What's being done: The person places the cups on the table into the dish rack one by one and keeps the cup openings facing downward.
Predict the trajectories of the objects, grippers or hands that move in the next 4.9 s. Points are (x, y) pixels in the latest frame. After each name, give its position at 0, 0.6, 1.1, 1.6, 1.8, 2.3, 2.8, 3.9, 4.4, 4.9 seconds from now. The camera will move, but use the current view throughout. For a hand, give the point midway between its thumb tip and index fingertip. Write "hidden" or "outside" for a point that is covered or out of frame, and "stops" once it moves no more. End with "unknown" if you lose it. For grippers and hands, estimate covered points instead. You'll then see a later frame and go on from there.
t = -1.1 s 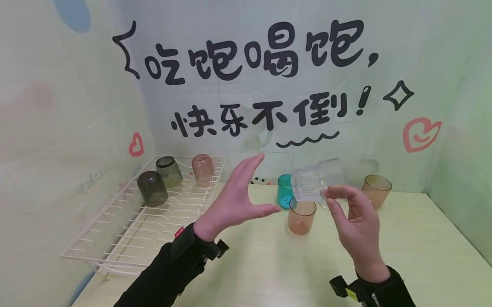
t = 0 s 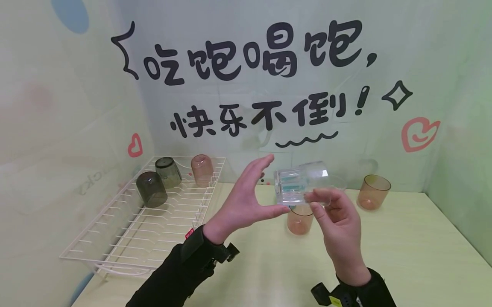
clear faceted glass: (302, 184) (295, 186) (294, 188) (293, 190) (293, 190) (293, 190) (289, 189) (274, 181) (262, 177) (252, 173)
left hand: (277, 181) (280, 185) (280, 187) (281, 189) (280, 189) (280, 189) (277, 188) (262, 180) (251, 176) (241, 173)

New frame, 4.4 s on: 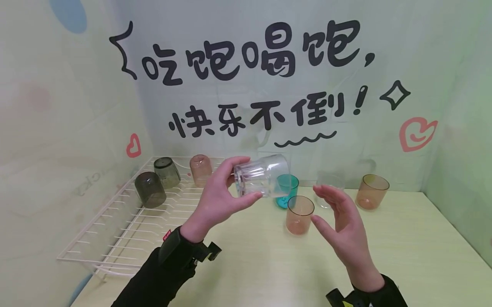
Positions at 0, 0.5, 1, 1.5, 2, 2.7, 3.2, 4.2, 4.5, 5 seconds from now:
clear faceted glass: (262, 177) (252, 174) (241, 171) (230, 169) (217, 166) (201, 166) (193, 168) (184, 173) (184, 175) (184, 179)
left hand: (251, 176) (241, 173) (233, 171) (222, 168) (210, 164) (195, 164) (188, 165) (180, 172) (179, 175) (183, 179)
right hand: (313, 202) (314, 203) (319, 208) (323, 209) (327, 212) (336, 216) (342, 217) (344, 222) (347, 224) (349, 225)

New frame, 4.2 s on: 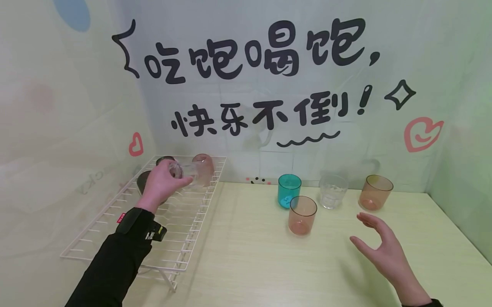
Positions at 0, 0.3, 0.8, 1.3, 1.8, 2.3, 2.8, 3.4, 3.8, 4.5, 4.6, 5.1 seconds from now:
clear faceted glass: (186, 172) (186, 174) (186, 178) (188, 181) (189, 181) stops
left hand: (182, 171) (181, 174) (185, 178) (187, 179) (190, 181) (191, 178) (194, 181) (196, 180) (197, 180) (196, 176) (196, 175) (200, 171)
right hand: (347, 223) (350, 225) (352, 226) (349, 228) (343, 227) (339, 226) (335, 225) (329, 220) (325, 215) (316, 213) (315, 212) (308, 212)

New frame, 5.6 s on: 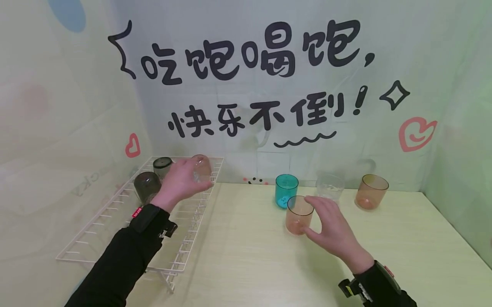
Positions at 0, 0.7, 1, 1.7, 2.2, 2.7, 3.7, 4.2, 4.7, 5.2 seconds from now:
translucent peach-pink cup: (299, 215) (299, 215) (299, 215) (299, 215) (299, 214) (300, 217) (302, 204) (303, 200) (304, 195) (302, 191)
left hand: (207, 171) (218, 181) (224, 179) (233, 183) (241, 187) (249, 189) (255, 191) (259, 192) (262, 191) (264, 190)
right hand: (298, 212) (291, 212) (288, 212) (286, 214) (288, 215) (294, 220) (298, 211) (300, 207) (302, 203) (304, 202)

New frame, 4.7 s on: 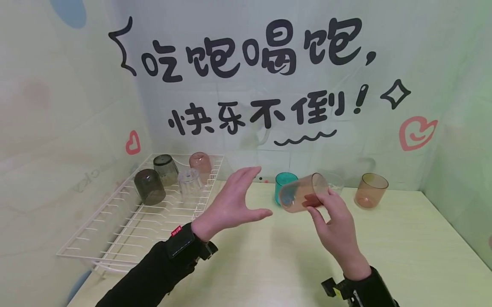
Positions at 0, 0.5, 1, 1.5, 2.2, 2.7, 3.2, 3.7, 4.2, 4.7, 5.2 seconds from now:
translucent peach-pink cup: (304, 194) (302, 189) (297, 189) (292, 191) (290, 194) (291, 194) (289, 197) (283, 196) (274, 191) (259, 188) (246, 185)
left hand: (262, 189) (264, 188) (269, 190) (274, 193) (277, 195) (277, 194) (276, 197) (271, 196) (262, 191) (248, 187) (236, 184)

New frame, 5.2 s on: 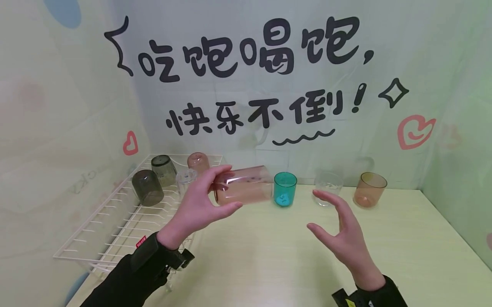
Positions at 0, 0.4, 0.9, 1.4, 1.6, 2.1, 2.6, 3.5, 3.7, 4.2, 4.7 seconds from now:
translucent peach-pink cup: (243, 186) (232, 184) (219, 185) (203, 188) (197, 189) (184, 190) (174, 194) (156, 199) (152, 200) (145, 204) (137, 207)
left hand: (233, 185) (224, 183) (211, 184) (197, 186) (192, 186) (181, 188) (172, 191) (152, 195) (148, 194) (144, 199) (134, 204)
right hand: (308, 207) (312, 208) (318, 210) (321, 212) (322, 214) (326, 217) (330, 219) (337, 220) stops

